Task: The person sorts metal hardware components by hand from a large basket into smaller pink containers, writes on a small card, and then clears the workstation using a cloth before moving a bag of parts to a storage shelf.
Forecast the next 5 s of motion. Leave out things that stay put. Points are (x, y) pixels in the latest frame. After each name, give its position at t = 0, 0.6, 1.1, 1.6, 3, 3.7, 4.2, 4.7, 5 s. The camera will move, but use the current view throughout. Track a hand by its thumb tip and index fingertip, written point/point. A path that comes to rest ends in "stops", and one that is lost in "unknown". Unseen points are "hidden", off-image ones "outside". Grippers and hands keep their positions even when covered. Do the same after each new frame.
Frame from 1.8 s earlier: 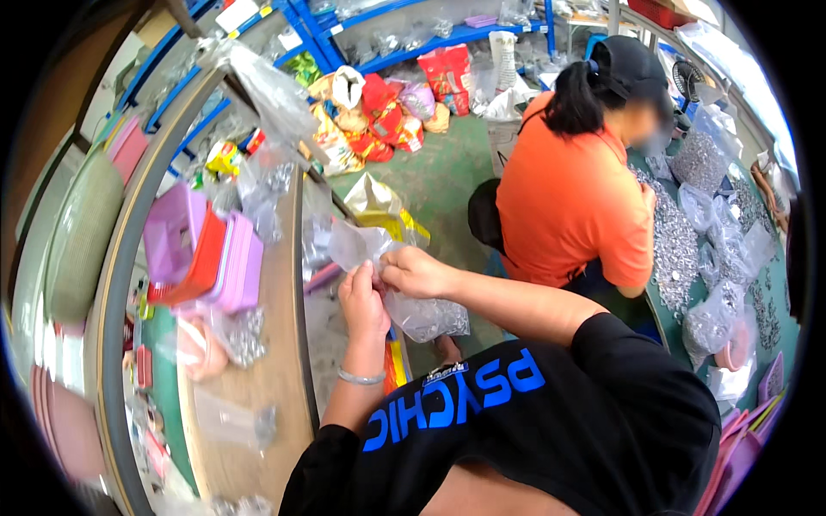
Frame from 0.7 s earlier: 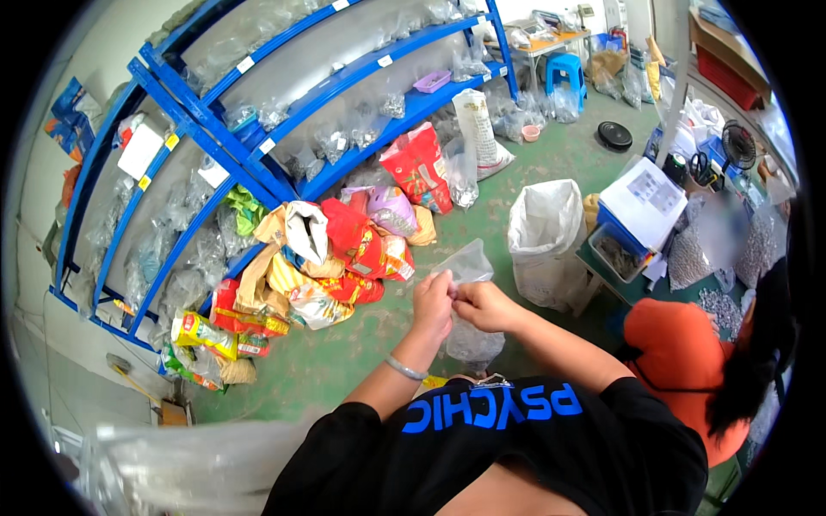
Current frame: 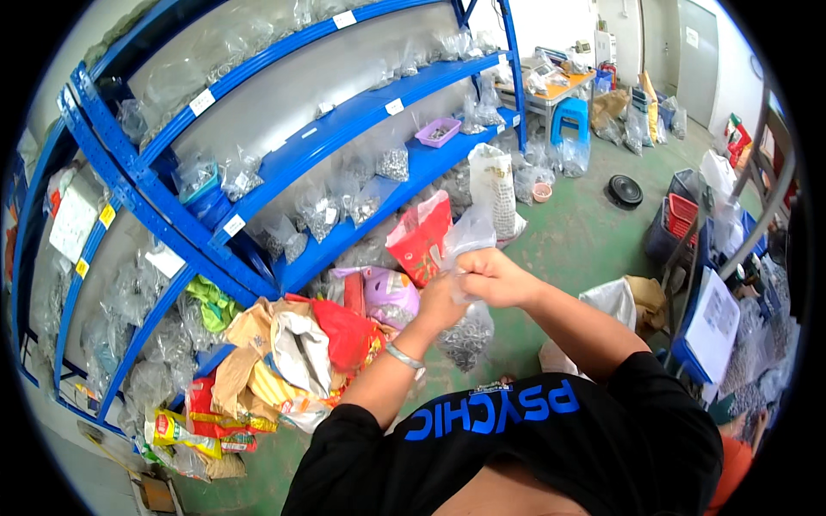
clear plastic bag of metal parts: (466, 316) (371, 156) (352, 98) (348, 98) hidden hidden hidden hidden hidden
left hand: (475, 299)/(467, 275) (344, 115)/(338, 116) (326, 62)/(325, 67) (332, 71)/(333, 80) (552, 263)/(570, 265) (615, 505)/(622, 513) unknown
right hand: (462, 284)/(470, 287) (525, 197)/(526, 202) (586, 247)/(585, 252) (566, 231)/(566, 235) (436, 454)/(435, 454) outside outside unknown

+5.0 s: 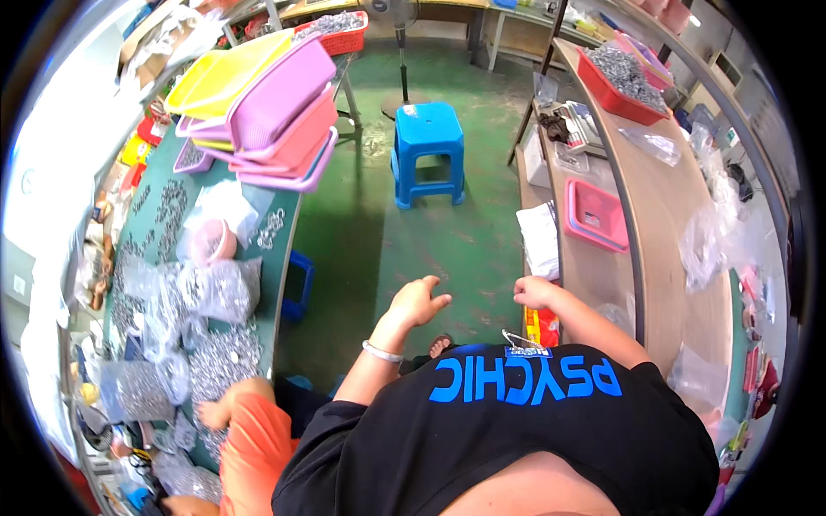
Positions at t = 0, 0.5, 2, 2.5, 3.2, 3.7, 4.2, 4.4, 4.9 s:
stack of colorful plastic baskets: (265, 110) (265, 110) (251, 149) stops
light blue plastic stool: (429, 148) (429, 148) (429, 148) (423, 150) (391, 156) (355, 116) stops
pink plastic basket with label: hidden (287, 81) (287, 81) (287, 81) (287, 81) (285, 83) (274, 105) (277, 108) (239, 144)
left hand: (446, 300)/(433, 281) (400, 216)/(384, 215) (297, 259)/(305, 265) (371, 222)/(385, 240) (364, 180)/(365, 194) (346, 140)/(345, 149) (291, 109)/(296, 121) (290, 118)/(296, 122) (252, 145)/(250, 145)
right hand: (514, 300)/(515, 297) (506, 210)/(507, 212) (295, 135)/(292, 153) (426, 127)/(427, 126) (416, 142)/(413, 144) (307, 77)/(309, 80) (299, 95)/(295, 99) (305, 98)/(298, 99) (339, 90)/(335, 94)

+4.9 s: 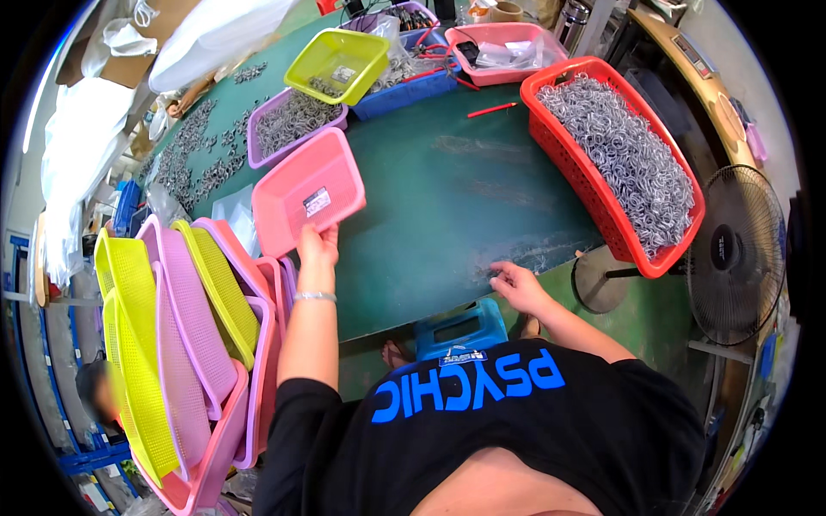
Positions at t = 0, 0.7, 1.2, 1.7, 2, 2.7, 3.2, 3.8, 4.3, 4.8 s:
pink plastic basket with label: (308, 192) (464, 321) (443, 489) outside outside outside stops
dark brown cloth: hidden hidden outside outside outside outside (488, 510) (462, 447) (560, 224) (463, 198)
small clear plastic container: hidden hidden outside outside outside outside outside outside (446, 491) (427, 358)
left hand: (313, 221)/(316, 213) (456, 365)/(436, 348) (461, 485)/(455, 480) outside outside (522, 512)/outside (506, 493)/(496, 494) (498, 515)/outside (459, 494)/(462, 494) (434, 382)/(434, 384)
right hand: (492, 283)/(491, 268) (540, 314)/(528, 295) (417, 449)/(407, 448) outside (423, 515)/(419, 511) (467, 477)/(465, 474) (493, 505)/(496, 493) (483, 436)/(476, 428) (560, 241)/(567, 220) (476, 201)/(477, 197)

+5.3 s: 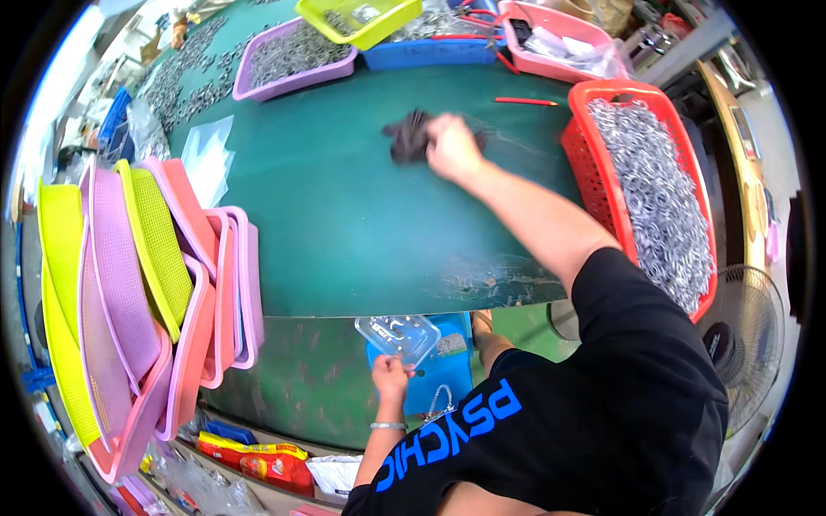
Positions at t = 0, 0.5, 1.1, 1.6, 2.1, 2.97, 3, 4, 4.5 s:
dark brown cloth: (418, 137) (350, 176) (281, 164) (267, 182) (417, 105) (286, 303) (288, 316) (454, 173) (492, 176)
small clear plastic container: (398, 334) (398, 334) (390, 334) (394, 331) (366, 326) (337, 341) (339, 343) (365, 334) (368, 331)
left hand: (396, 354)/(396, 357) (395, 351)/(398, 357) (391, 351)/(395, 357) (393, 349)/(397, 353) (367, 335)/(370, 341) (346, 351)/(348, 352) (345, 351)/(347, 352) (363, 353)/(365, 354) (365, 350)/(366, 348)
right hand: (438, 138)/(432, 133) (375, 169)/(363, 165) (308, 165)/(288, 169) (292, 185)/(276, 189) (420, 123)/(402, 112) (310, 306)/(297, 303) (310, 310)/(297, 308) (450, 189)/(438, 186) (486, 195)/(476, 187)

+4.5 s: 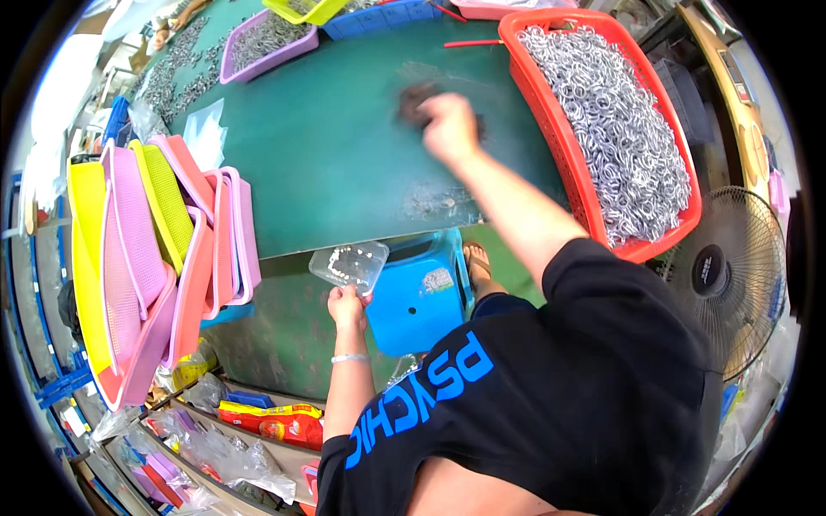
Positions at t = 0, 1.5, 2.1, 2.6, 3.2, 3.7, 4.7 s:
pink plastic basket with label: (311, 481) (311, 481) (311, 481) (311, 481) (336, 487) (322, 479) (322, 479)
dark brown cloth: (426, 107) (321, 148) (332, 342) (350, 425) (342, 483) (331, 487) (433, 485)
small clear plastic container: (348, 266) (356, 274) (360, 393) (403, 462) (395, 477) stops
left hand: (351, 286)/(352, 285) (362, 292)/(363, 294) (378, 397)/(379, 393) (411, 460)/(410, 460) (359, 479)/(359, 472) (361, 476)/(362, 471) (425, 477)/(426, 474)
right hand: (432, 127)/(422, 122) (332, 164)/(323, 162) (321, 338)/(316, 337) (336, 423)/(336, 422) (329, 482)/(330, 481) (317, 487)/(319, 486) (377, 405)/(381, 395)

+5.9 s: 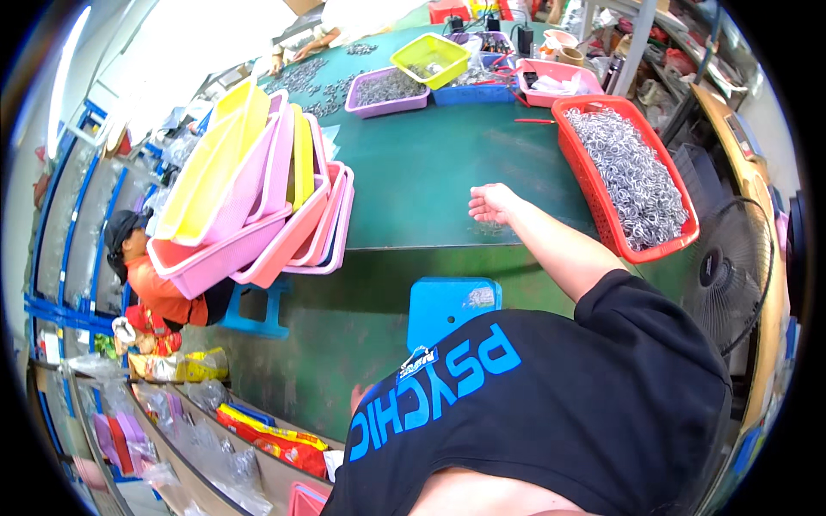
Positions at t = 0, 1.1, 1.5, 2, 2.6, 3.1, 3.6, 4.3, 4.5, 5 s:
yellow-green basket with a few metal parts: (431, 59) (433, 59) (432, 75) (476, 85) (492, 29) (465, 34) (478, 31) (496, 28) stops
left hand: (369, 382)/(365, 379) (393, 361)/(387, 366) (391, 315)/(386, 317) (397, 311)/(394, 314) (397, 336)/(392, 339) (399, 342)/(395, 345) (405, 258)/(402, 260) (439, 90)/(439, 93) (435, 93)/(436, 96) (442, 71)/(442, 74)
right hand: (471, 189)/(472, 193) (446, 80)/(445, 81) (478, 91)/(470, 83) (519, 74)/(513, 72) (523, 21)/(522, 18) (485, 27)/(489, 9) (501, 26)/(508, 9) (528, 25)/(530, 12) (523, 16)/(524, 6) (522, 19)/(527, 6)

